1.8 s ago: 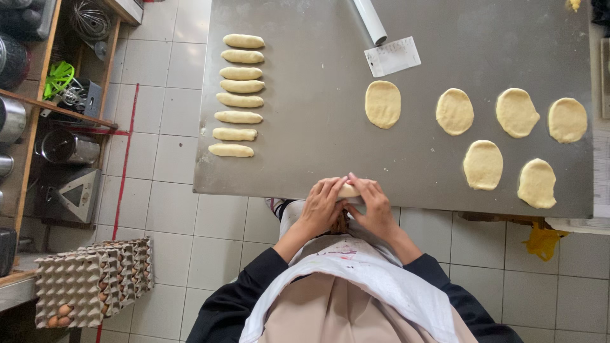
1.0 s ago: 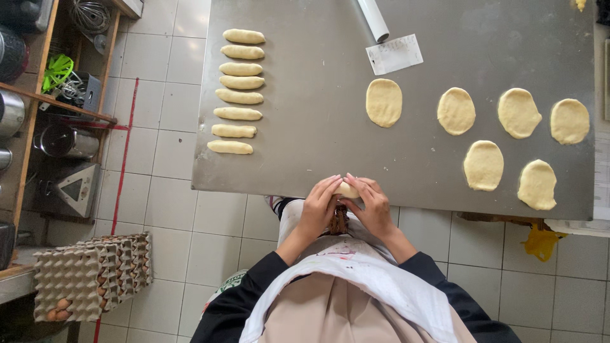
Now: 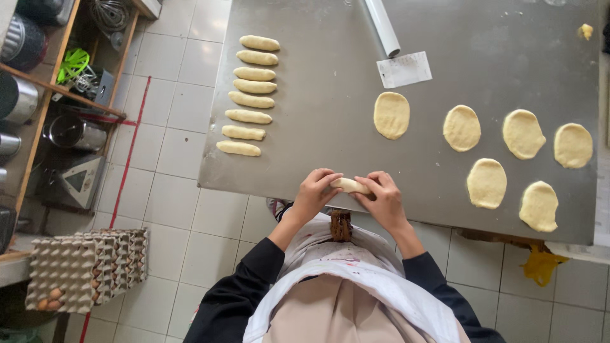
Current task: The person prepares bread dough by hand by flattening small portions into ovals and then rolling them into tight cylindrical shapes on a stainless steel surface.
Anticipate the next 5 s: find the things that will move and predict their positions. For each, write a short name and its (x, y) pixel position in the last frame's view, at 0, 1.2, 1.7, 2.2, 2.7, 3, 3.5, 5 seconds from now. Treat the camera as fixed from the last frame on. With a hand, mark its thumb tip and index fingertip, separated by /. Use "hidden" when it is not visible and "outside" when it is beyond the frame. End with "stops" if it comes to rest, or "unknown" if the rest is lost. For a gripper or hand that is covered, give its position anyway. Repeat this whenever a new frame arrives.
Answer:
pale dough log: (350, 186) (227, 155) (222, 165) stops
pale dough piece: (392, 115) (392, 115) (392, 115) (392, 115) (392, 115) (389, 120) (386, 127) (354, 139)
left hand: (341, 189)/(340, 175) (204, 142)/(202, 137) (227, 128)/(223, 122) (214, 125)/(212, 120) (301, 115)/(295, 95) (388, 113)/(380, 88) (393, 108)/(394, 104) (356, 149)/(358, 132)
right hand: (353, 194)/(357, 176) (235, 147)/(240, 139) (239, 133)/(248, 124) (232, 138)/(237, 128) (328, 116)/(337, 103) (396, 105)/(408, 81) (399, 131)/(419, 104) (362, 147)/(363, 130)

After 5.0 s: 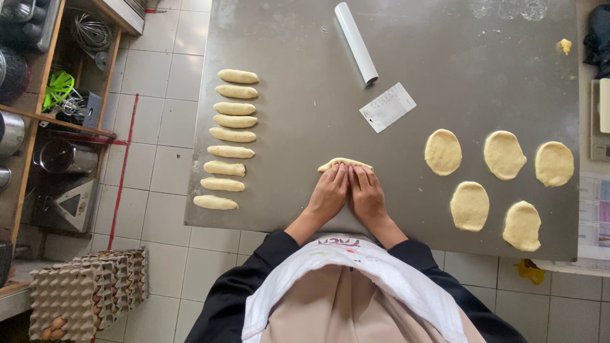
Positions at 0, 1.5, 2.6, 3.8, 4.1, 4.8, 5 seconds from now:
pale dough piece: (345, 167) (344, 175) (343, 174) (344, 182) (353, 180) (342, 203) (340, 197)
left hand: (346, 183)/(347, 167) (345, 199)/(344, 183) (339, 196)/(338, 178) (339, 205)/(337, 187) (343, 189)/(350, 167) (334, 208)/(338, 195) (332, 201)/(333, 188)
right hand: (351, 181)/(351, 166) (351, 191)/(351, 180) (352, 196)/(351, 182) (345, 201)/(346, 191) (354, 189)/(364, 161) (341, 208)/(344, 184) (342, 203)/(345, 190)

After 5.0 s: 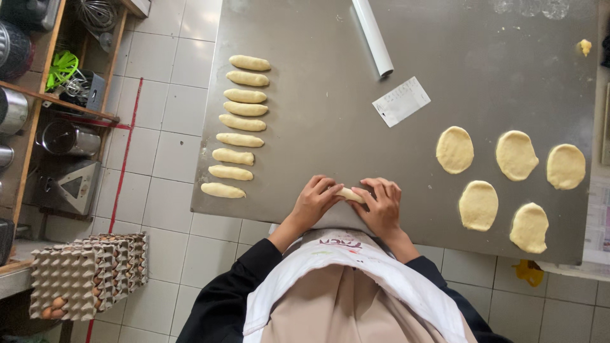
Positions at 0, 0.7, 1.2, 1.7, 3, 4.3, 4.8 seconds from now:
pale dough piece: (350, 195) (314, 109) (298, 62) (303, 66) (297, 58) stops
pale dough piece: (455, 150) (455, 150) (455, 150) (455, 150) (470, 173) (374, 150) (365, 155)
left hand: (341, 199)/(342, 186) (297, 114)/(298, 104) (283, 62)/(280, 56) (296, 63)/(291, 54) (472, 177)/(477, 167) (365, 144)/(363, 126) (363, 176)/(367, 155)
right hand: (351, 201)/(355, 188) (322, 115)/(321, 105) (313, 63)/(313, 58) (329, 82)/(327, 70) (449, 175)/(482, 157) (389, 148)/(398, 131) (370, 173)/(373, 155)

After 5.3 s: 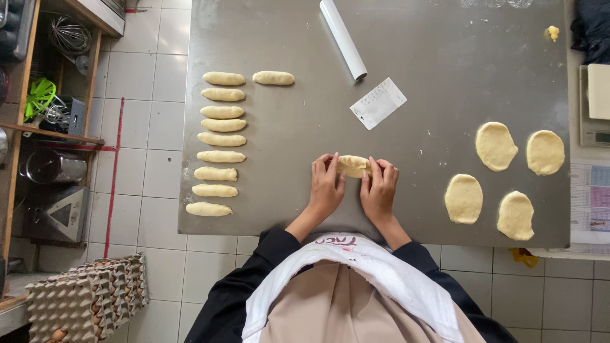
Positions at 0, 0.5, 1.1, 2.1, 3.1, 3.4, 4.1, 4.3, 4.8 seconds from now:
pale dough piece: (354, 166) (352, 160) (354, 169) (352, 171) (354, 189) (354, 187) (354, 195) (352, 193) (299, 109)
left hand: (342, 175)/(335, 154) (352, 181)/(348, 162) (350, 194)/(352, 174) (349, 200)/(344, 180) (349, 195)/(352, 179) (349, 193)/(347, 178) (347, 200)/(348, 188) (344, 199)/(346, 186) (294, 119)/(293, 105)
right hand: (365, 174)/(370, 159) (354, 182)/(359, 167) (356, 190)/(359, 174) (357, 193)/(356, 178) (354, 198)/(354, 178) (353, 192)/(356, 176) (353, 206)/(354, 185) (354, 199)/(355, 186) (313, 115)/(313, 106)

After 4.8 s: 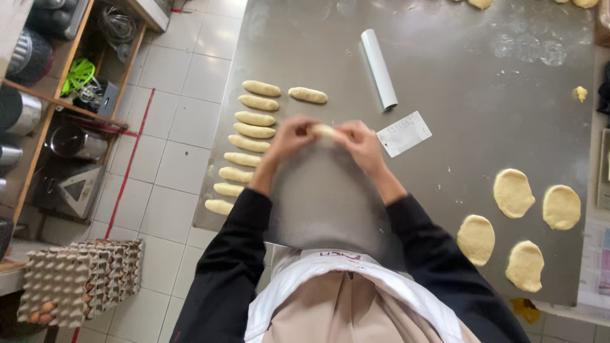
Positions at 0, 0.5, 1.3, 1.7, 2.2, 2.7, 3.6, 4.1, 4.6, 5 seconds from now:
pale dough piece: (325, 131) (305, 111) stops
pale dough piece: (476, 240) (476, 240) (476, 240) (477, 239) (494, 259) (467, 253) (369, 198) (362, 197) (364, 193) (364, 202)
left hand: (318, 140)/(319, 126) (294, 108)/(289, 101) (467, 217)/(474, 193) (480, 231)/(478, 215) (487, 255)/(501, 251) (454, 229)/(477, 214) (368, 192)/(368, 180) (354, 214)/(356, 195) (359, 217)/(359, 196) (361, 207)/(363, 186)
right hand: (337, 139)/(338, 131) (316, 110)/(321, 108) (481, 254)/(489, 249) (485, 278)/(498, 275) (466, 253)/(502, 253) (466, 262)/(475, 254) (373, 192)/(373, 180) (369, 210)/(374, 195) (365, 212)/(368, 197) (364, 206)/(367, 190)

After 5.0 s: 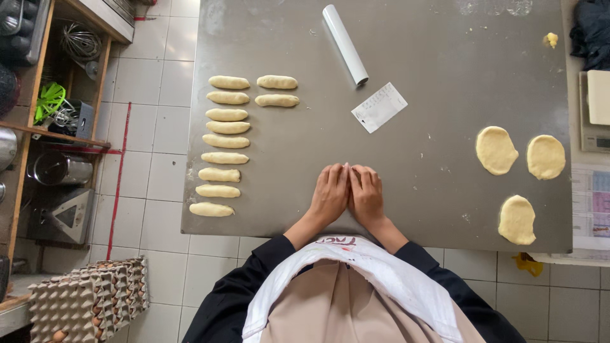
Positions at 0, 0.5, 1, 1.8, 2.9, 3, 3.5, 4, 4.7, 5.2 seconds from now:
pale dough piece: (348, 178) (348, 178) (346, 182) (347, 184) (346, 207) (346, 206) (345, 204) (345, 205) (332, 174) (284, 110)
left hand: (347, 184)/(346, 164) (348, 203)/(347, 185) (347, 208)/(344, 185) (344, 210)/(344, 191) (341, 214)/(345, 190) (337, 211)/(342, 192) (338, 210)/(332, 195) (341, 212)/(339, 192) (318, 179)/(318, 165) (271, 108)/(268, 100)
right hand: (349, 183)/(350, 167) (353, 199)/(352, 184) (353, 203)/(354, 186) (349, 207)/(351, 190) (344, 215)/(349, 183) (345, 213)/(349, 187) (349, 214)/(356, 191) (348, 213)/(349, 192) (344, 181)/(342, 167) (295, 113)/(299, 103)

